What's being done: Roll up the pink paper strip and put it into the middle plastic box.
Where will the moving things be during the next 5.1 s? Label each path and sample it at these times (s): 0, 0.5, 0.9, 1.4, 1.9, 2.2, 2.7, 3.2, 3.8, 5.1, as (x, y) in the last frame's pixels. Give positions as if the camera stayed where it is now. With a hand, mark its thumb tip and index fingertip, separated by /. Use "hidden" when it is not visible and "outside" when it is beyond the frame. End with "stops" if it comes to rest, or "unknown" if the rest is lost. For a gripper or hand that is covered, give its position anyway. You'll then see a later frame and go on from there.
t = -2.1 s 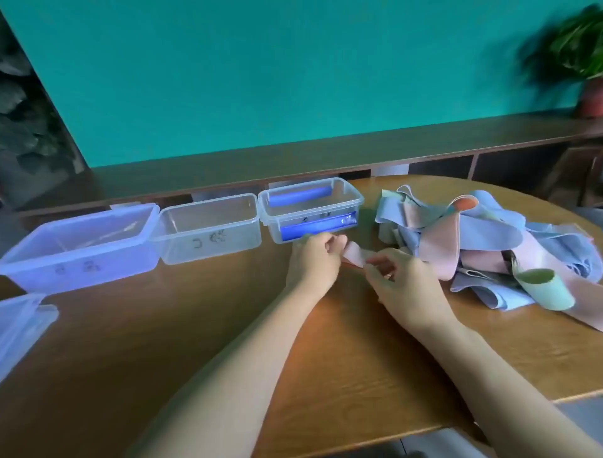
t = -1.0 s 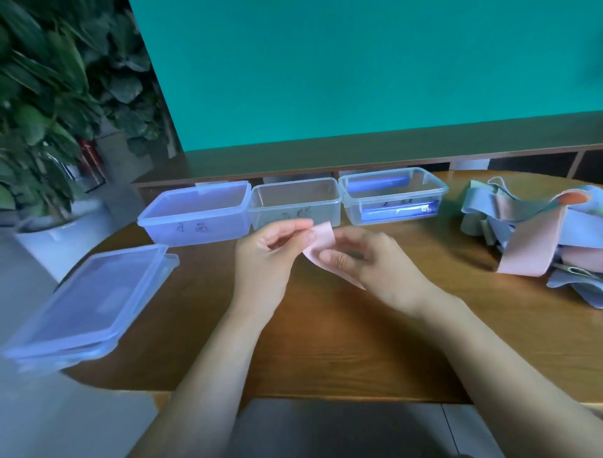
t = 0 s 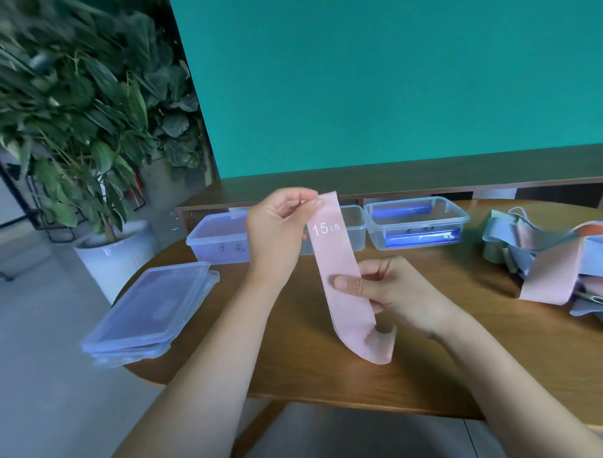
pink strip: (343, 288) (350, 308) (361, 318) (353, 316) stops
left hand: (313, 199)/(314, 194) (316, 191)/(315, 186) (342, 234)/(339, 225) (341, 244)/(336, 239) (333, 281)/(333, 271) (355, 361)/(357, 359) (357, 377)/(350, 372) (357, 370)/(348, 372) (359, 377)/(358, 374) (358, 367)/(357, 364)
right hand: (337, 279)/(330, 282) (351, 315)/(338, 306) (370, 308)/(375, 294) (367, 318)/(367, 312) (369, 331)/(367, 318) (381, 353)/(378, 352) (379, 388)/(376, 378) (374, 375)/(386, 379) (376, 388)/(369, 383) (375, 364)/(369, 361)

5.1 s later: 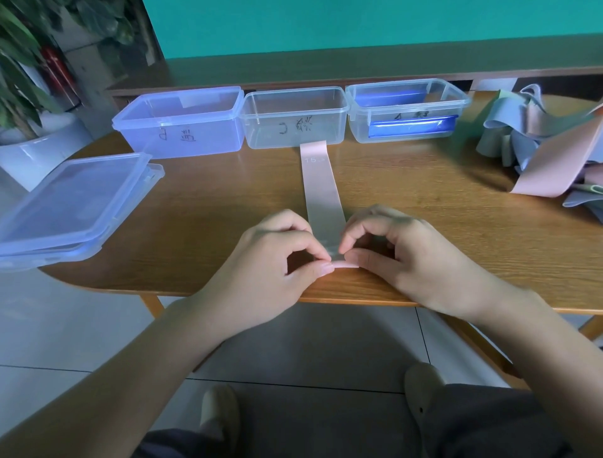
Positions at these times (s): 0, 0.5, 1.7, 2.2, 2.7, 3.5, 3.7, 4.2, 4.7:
pink strip: (323, 204) (322, 202) (321, 194) (321, 192) (320, 188) (320, 184) (320, 182) stops
left hand: (330, 262)/(329, 259) (329, 257)/(331, 253) (328, 252)/(325, 246) (324, 239)/(326, 236) (325, 238)/(332, 232) (324, 226)/(325, 223) (326, 219)/(324, 218) (326, 213)/(324, 209) (317, 212)/(323, 194)
right hand: (349, 259)/(343, 256) (349, 261)/(345, 264) (344, 247)/(345, 249) (342, 244)/(338, 241) (341, 230)/(336, 228) (340, 222)/(333, 214) (337, 222)/(334, 218) (337, 216)/(338, 211) (336, 206)/(333, 201)

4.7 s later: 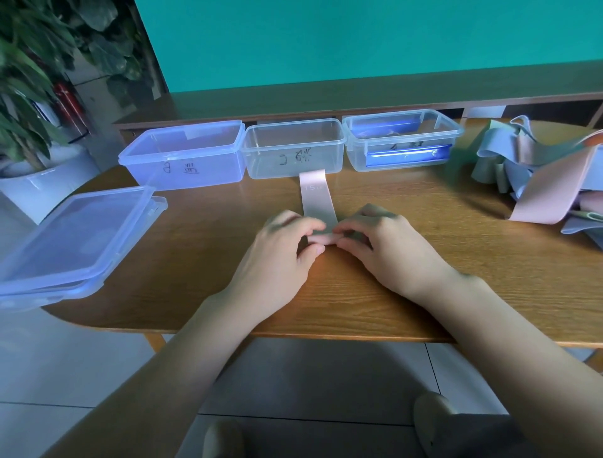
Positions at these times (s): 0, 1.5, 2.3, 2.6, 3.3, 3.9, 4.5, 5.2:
pink strip: (318, 210) (322, 220) (322, 216) (326, 232) (323, 234) (324, 228) (328, 242) (327, 245)
left hand: (318, 243)/(324, 225) (318, 251)/(325, 240) (318, 233)/(321, 226) (317, 251)/(323, 247) (311, 239)/(319, 240) (325, 246)/(321, 220) (314, 247)/(318, 238) (320, 247)/(320, 232)
right hand: (337, 238)/(333, 232) (337, 239)/(329, 235) (339, 236)/(333, 220) (342, 253)/(342, 248) (333, 250)/(332, 246) (339, 243)/(333, 227) (343, 248)/(339, 237) (340, 244)/(334, 239)

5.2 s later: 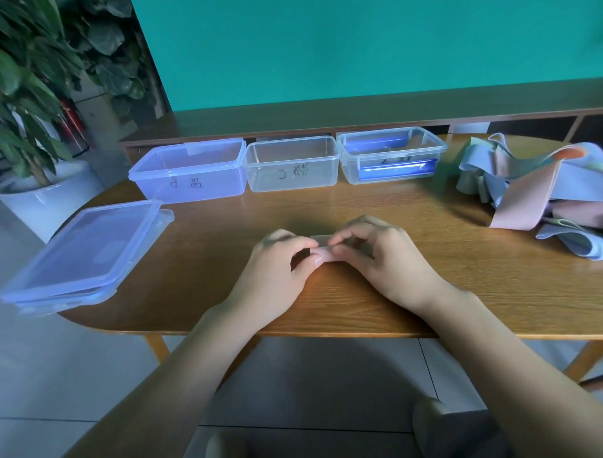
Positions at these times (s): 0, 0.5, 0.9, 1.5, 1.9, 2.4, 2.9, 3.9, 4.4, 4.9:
pink strip: (324, 251) (325, 243) (325, 235) (321, 216) (297, 156) (267, 145) (260, 164) stops
left hand: (317, 254)/(318, 241) (319, 251)/(321, 237) (322, 242)/(324, 219) (317, 218)/(319, 208) (289, 161)/(286, 149) (256, 158)/(252, 158) (259, 161)/(253, 155) (258, 163)/(248, 155) (379, 206)/(373, 196) (509, 204)/(497, 192)
right hand: (336, 250)/(330, 246) (335, 250)/(326, 234) (339, 245)/(329, 225) (332, 214)/(331, 199) (307, 157)/(307, 147) (268, 141)/(271, 143) (257, 154)/(265, 153) (278, 142)/(279, 140) (422, 192)/(423, 194) (564, 208)/(552, 217)

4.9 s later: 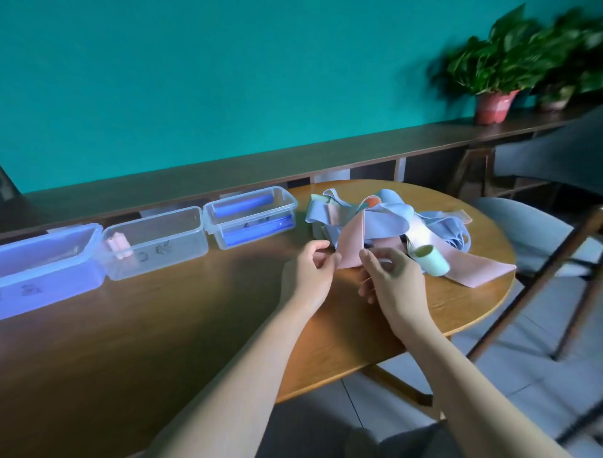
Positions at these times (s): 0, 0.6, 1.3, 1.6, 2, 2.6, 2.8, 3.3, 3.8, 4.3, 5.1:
pink strip: (351, 239) (350, 241) (316, 184) (227, 251) (62, 448) outside outside (91, 305) (84, 300) (67, 297) (167, 334)
left hand: (338, 250)/(330, 240) (331, 253)/(331, 239) (280, 147)/(284, 128) (196, 78)/(194, 57) unknown
right hand: (367, 249)/(365, 256) (358, 254)/(354, 271) (309, 141)/(319, 147) (241, 73)/(268, 70) unknown

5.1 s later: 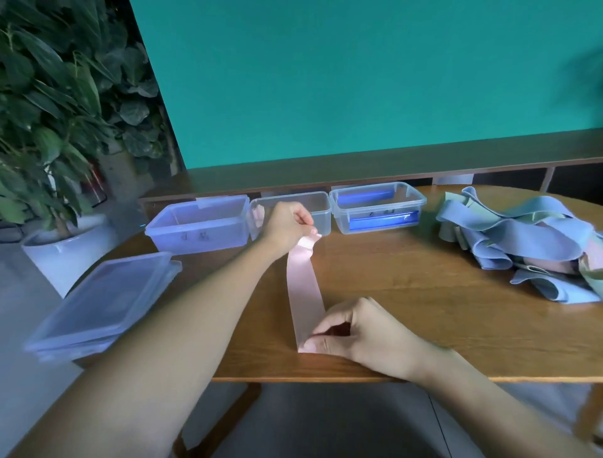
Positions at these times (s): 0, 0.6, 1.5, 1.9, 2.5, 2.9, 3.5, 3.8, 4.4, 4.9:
left hand: (314, 231)/(311, 226) (288, 271)/(291, 267) (314, 365)/(304, 359) (309, 354)/(305, 356) (308, 350)/(314, 353) (311, 357)/(310, 355) (307, 345)/(300, 347) (304, 344)/(313, 345) (306, 342)/(312, 343) (303, 339)/(309, 338)
right hand: (305, 343)/(305, 343) (317, 334)/(319, 338) (330, 368)/(330, 358) (329, 362)/(331, 360) (328, 357)/(324, 353) (327, 367)/(320, 362) (323, 347)/(336, 349) (322, 342)/(339, 340) (326, 354)/(320, 346) (327, 337)/(318, 339)

